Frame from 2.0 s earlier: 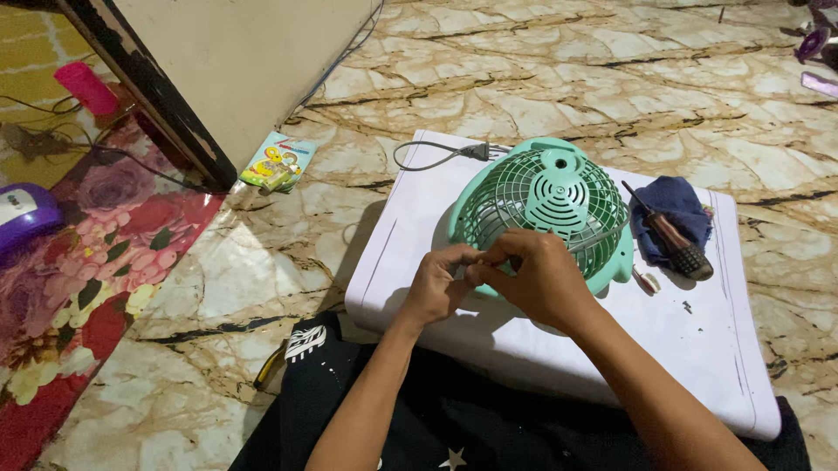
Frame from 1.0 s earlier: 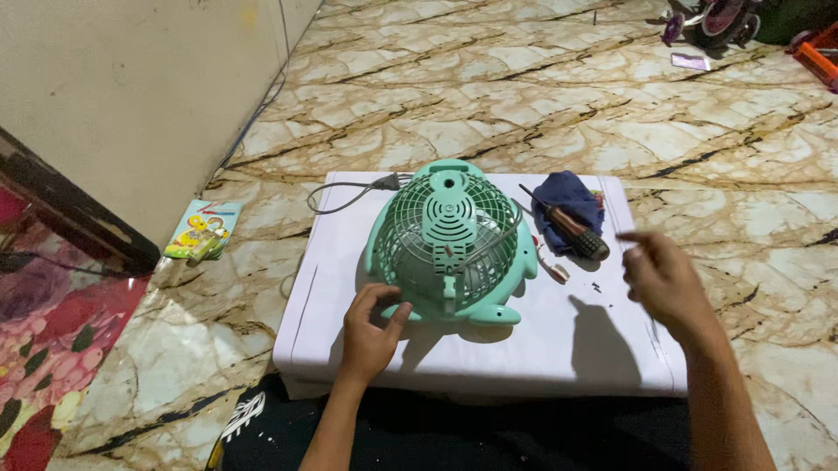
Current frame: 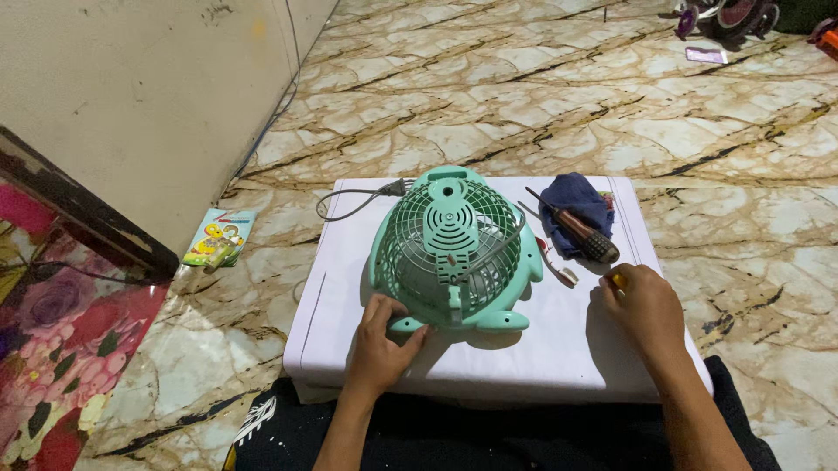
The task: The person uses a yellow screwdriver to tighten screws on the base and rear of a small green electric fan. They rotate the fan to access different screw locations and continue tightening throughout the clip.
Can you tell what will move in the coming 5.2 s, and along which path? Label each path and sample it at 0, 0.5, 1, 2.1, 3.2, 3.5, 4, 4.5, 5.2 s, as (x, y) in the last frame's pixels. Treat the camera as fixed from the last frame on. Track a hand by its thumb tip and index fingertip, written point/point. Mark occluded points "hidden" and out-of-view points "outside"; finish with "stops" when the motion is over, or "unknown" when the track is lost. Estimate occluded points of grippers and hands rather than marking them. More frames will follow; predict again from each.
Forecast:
small green electric fan: (453, 249) (448, 253) (450, 251) (449, 262) (452, 261) (455, 266) (451, 258) stops
yellow screwdriver: (617, 280) (587, 265) (536, 281) (363, 263) (358, 193) (358, 219) (355, 241) (358, 243) (357, 248)
left hand: (427, 329)/(406, 314) (405, 313)/(393, 308) (371, 277)/(364, 262) (371, 276)/(367, 269) (367, 281)/(365, 269) (370, 282)/(368, 270) (363, 255)/(371, 250) (369, 263)/(371, 252) (375, 264)/(376, 256)
right hand: (601, 282)/(611, 279) (561, 266)/(565, 259) (497, 283)/(494, 279) (377, 268)/(375, 268) (343, 183)/(336, 191) (348, 206)/(340, 198) (357, 229)/(351, 222) (360, 234)/(347, 226) (358, 242)/(351, 234)

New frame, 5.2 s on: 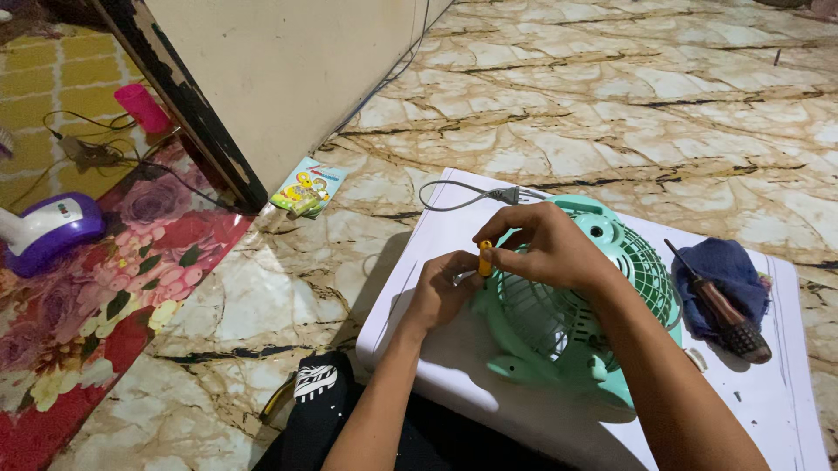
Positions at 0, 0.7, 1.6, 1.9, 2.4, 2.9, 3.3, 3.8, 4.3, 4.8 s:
right hand: (488, 255)/(481, 243) (489, 258)/(485, 247) (478, 268)/(494, 251) (475, 268)/(495, 254) (477, 267)/(496, 253) (486, 275)/(484, 258) (484, 271)/(490, 259) stops

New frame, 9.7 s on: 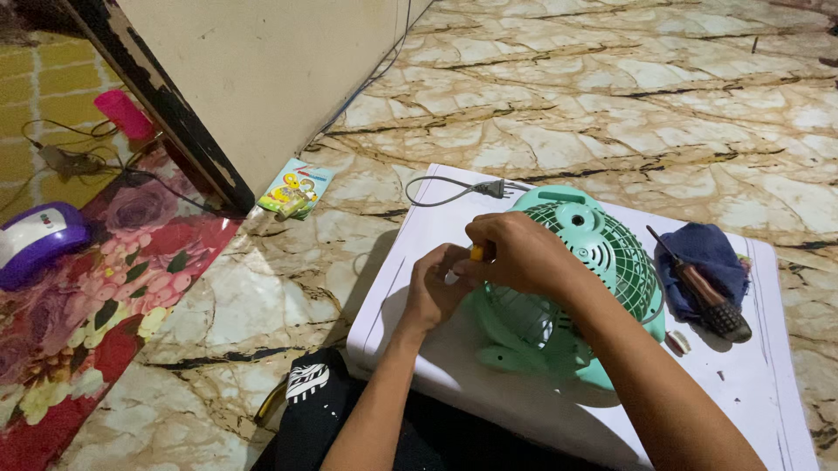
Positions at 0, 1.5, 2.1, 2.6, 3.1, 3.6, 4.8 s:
left hand: (478, 276)/(475, 262) (479, 273)/(475, 257) (469, 255)/(470, 266) (476, 265)/(471, 263) stops
right hand: (460, 272)/(492, 253) (467, 266)/(485, 254) (470, 259)/(464, 246) (464, 271)/(480, 249) (472, 264)/(479, 254) (468, 265)/(469, 246) (473, 262)/(472, 256)

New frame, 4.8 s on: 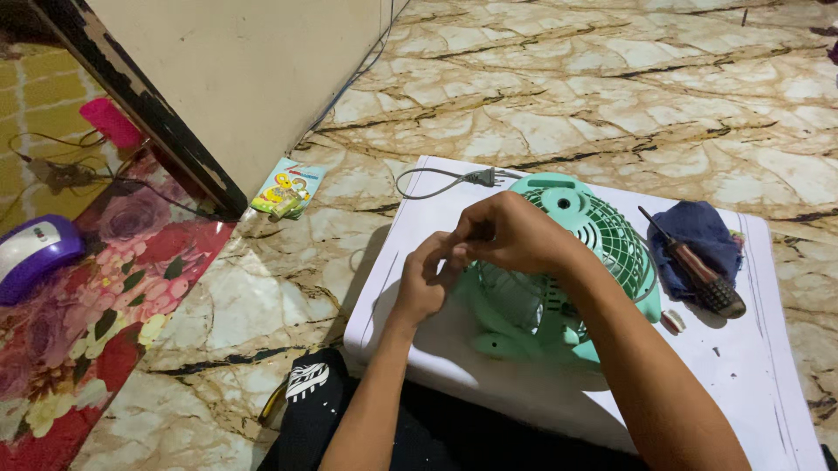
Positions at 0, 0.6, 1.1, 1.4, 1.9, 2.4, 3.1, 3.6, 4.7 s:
small green electric fan: (559, 270) (559, 269) (555, 271) (558, 268) (546, 271) (556, 286) (580, 298) stops
yellow screwdriver: hidden hidden (482, 219) (762, 226) (767, 347) (738, 346) (697, 312) (695, 322) (792, 280)
left hand: (464, 255)/(467, 243) (466, 252)/(472, 249) (447, 233)/(442, 209) (470, 239)/(467, 233) (476, 227)/(481, 216) (549, 184)/(535, 173) (658, 288)/(658, 247) (659, 287)/(659, 245) (661, 295)/(656, 257)
right hand: (461, 254)/(460, 248) (452, 263)/(474, 245) (477, 206)/(503, 206) outside/(833, 236) (736, 345)/(746, 340) (719, 357)/(731, 353) (658, 307)/(653, 302) (655, 319)/(652, 310) (832, 261)/(818, 251)

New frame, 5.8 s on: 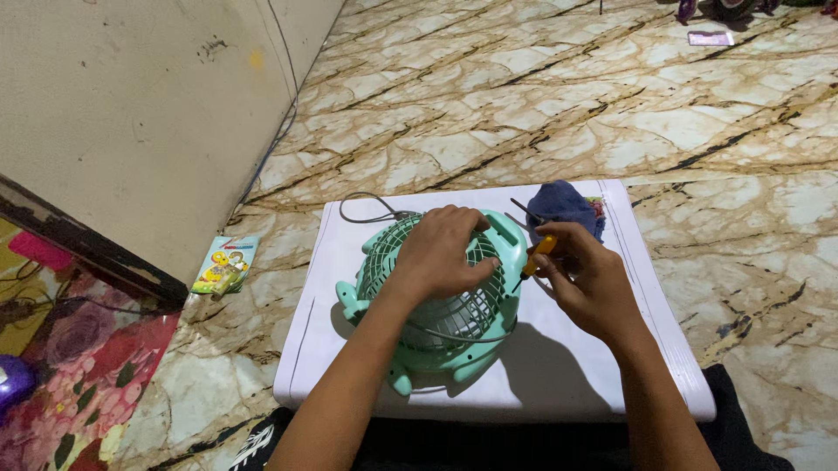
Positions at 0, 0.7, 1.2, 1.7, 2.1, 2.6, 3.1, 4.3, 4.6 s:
small green electric fan: (436, 296) (432, 296) (426, 294) (426, 295) (418, 301) (420, 292) stops
yellow screwdriver: (536, 259) (516, 270) (498, 277) (498, 272) (497, 268) (496, 263) (501, 257) hidden hidden
left hand: (494, 262)/(479, 229) (494, 263)/(479, 233) (486, 258)/(471, 234) (480, 254)/(471, 231) (480, 248)/(480, 234) (487, 270)/(494, 253) (491, 273)/(489, 254) (491, 268)/(492, 258) (502, 276)/(495, 259)
right hand: (537, 261)/(541, 234) (522, 277)/(513, 250) (496, 286)/(490, 259) (498, 274)/(493, 239) (495, 274)/(489, 247) (488, 269)/(499, 253) (494, 265)/(508, 251) (498, 264)/(502, 244) (507, 262)/(505, 245)

